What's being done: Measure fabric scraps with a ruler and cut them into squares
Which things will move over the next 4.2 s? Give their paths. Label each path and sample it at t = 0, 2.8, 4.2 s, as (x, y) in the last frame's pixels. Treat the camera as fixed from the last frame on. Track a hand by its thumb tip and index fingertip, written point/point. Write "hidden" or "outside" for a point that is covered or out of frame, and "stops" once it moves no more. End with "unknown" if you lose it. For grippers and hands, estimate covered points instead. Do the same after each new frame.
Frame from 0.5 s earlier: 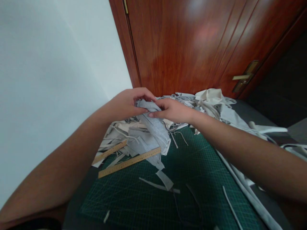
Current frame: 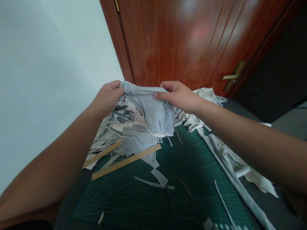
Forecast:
grey fabric piece with white trim: (153, 109) (219, 112) (202, 143)
left hand: (127, 93)/(128, 92) (146, 105)/(143, 106) unknown

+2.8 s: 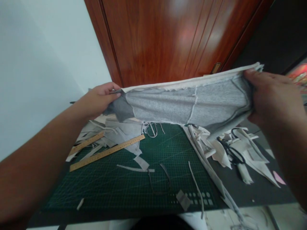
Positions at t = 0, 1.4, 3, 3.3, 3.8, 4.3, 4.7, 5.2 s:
grey fabric piece with white trim: (189, 102) (167, 125) (170, 174) (163, 163) (166, 162) (168, 165) (166, 166) (172, 172)
wooden ruler: (108, 152) (108, 152) (108, 152) (108, 152) (110, 153) (121, 176) (114, 181) (138, 159)

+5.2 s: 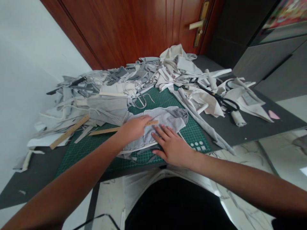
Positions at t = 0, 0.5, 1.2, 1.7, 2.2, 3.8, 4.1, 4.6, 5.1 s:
wooden ruler: (124, 128) (136, 128) (144, 148) (161, 138) (165, 131) stops
pink tailor's chalk: (273, 115) (273, 115) (273, 115) (273, 115) (273, 115) (273, 115) (273, 115) (266, 115) (232, 115)
left hand: (141, 125)/(151, 118) (152, 117)/(155, 113) (156, 111)/(158, 110) (154, 106)/(155, 103) (155, 102)/(154, 94) (166, 130)/(162, 109) (167, 130)/(162, 109) (168, 131)/(163, 109) (168, 132)/(163, 109)
right hand: (154, 153)/(153, 135) (164, 139)/(164, 125) (163, 117)/(162, 113) (164, 118)/(161, 112) (159, 119)/(158, 112) (229, 119)/(230, 110) (225, 113)/(220, 109) (266, 114)/(265, 114) unknown

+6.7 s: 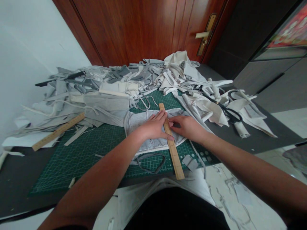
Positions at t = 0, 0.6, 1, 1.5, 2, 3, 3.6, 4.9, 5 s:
pink tailor's chalk: (170, 124) (171, 127) (172, 125) (178, 144) (174, 134) (172, 124) (171, 125) (169, 120) (169, 119)
right hand: (172, 127)/(167, 126) (172, 131)/(169, 128) (173, 130)/(169, 127) (180, 150)/(175, 145) (175, 137)/(170, 133) (173, 127)/(169, 124) (172, 127)/(168, 124) (170, 126)/(167, 121) (170, 125)/(166, 119)

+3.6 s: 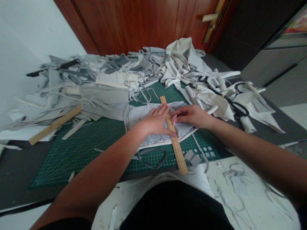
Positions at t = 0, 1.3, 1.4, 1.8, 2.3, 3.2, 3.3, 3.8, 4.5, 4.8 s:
pink tailor's chalk: (174, 119) (171, 114) (171, 113) (169, 105) (168, 101) (167, 91) (171, 94) (171, 113) (171, 120) (174, 116)
right hand: (174, 121)/(170, 118) (172, 120)/(168, 115) (172, 119)/(168, 113) (170, 110)/(167, 105) (169, 107)/(167, 100) (168, 94)/(169, 92) (171, 97)/(171, 95) (169, 117)/(170, 114) (170, 122)/(170, 122) (173, 118)/(174, 119)

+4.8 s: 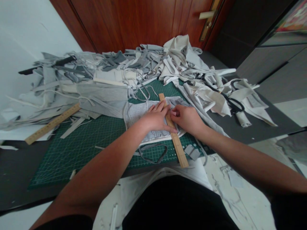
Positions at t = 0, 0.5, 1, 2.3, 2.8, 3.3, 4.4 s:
wooden ruler: (173, 130) (173, 130) (173, 130) (167, 128) (159, 132) (163, 128) (156, 130)
pink tailor's chalk: (174, 113) (174, 117) (178, 126) (262, 125) (271, 132) (258, 118) (262, 119)
left hand: (177, 133)/(170, 105) (176, 132)/(171, 105) (175, 132)/(171, 105) (163, 120)/(161, 110) (166, 127)/(170, 120) (177, 126)/(180, 112) (171, 137)/(178, 131)
right hand: (172, 115)/(173, 116) (175, 120)/(172, 121) (179, 129)/(179, 133) (258, 131)/(257, 126) (265, 132)/(266, 133) (254, 118)/(255, 119) (202, 122)/(201, 117)

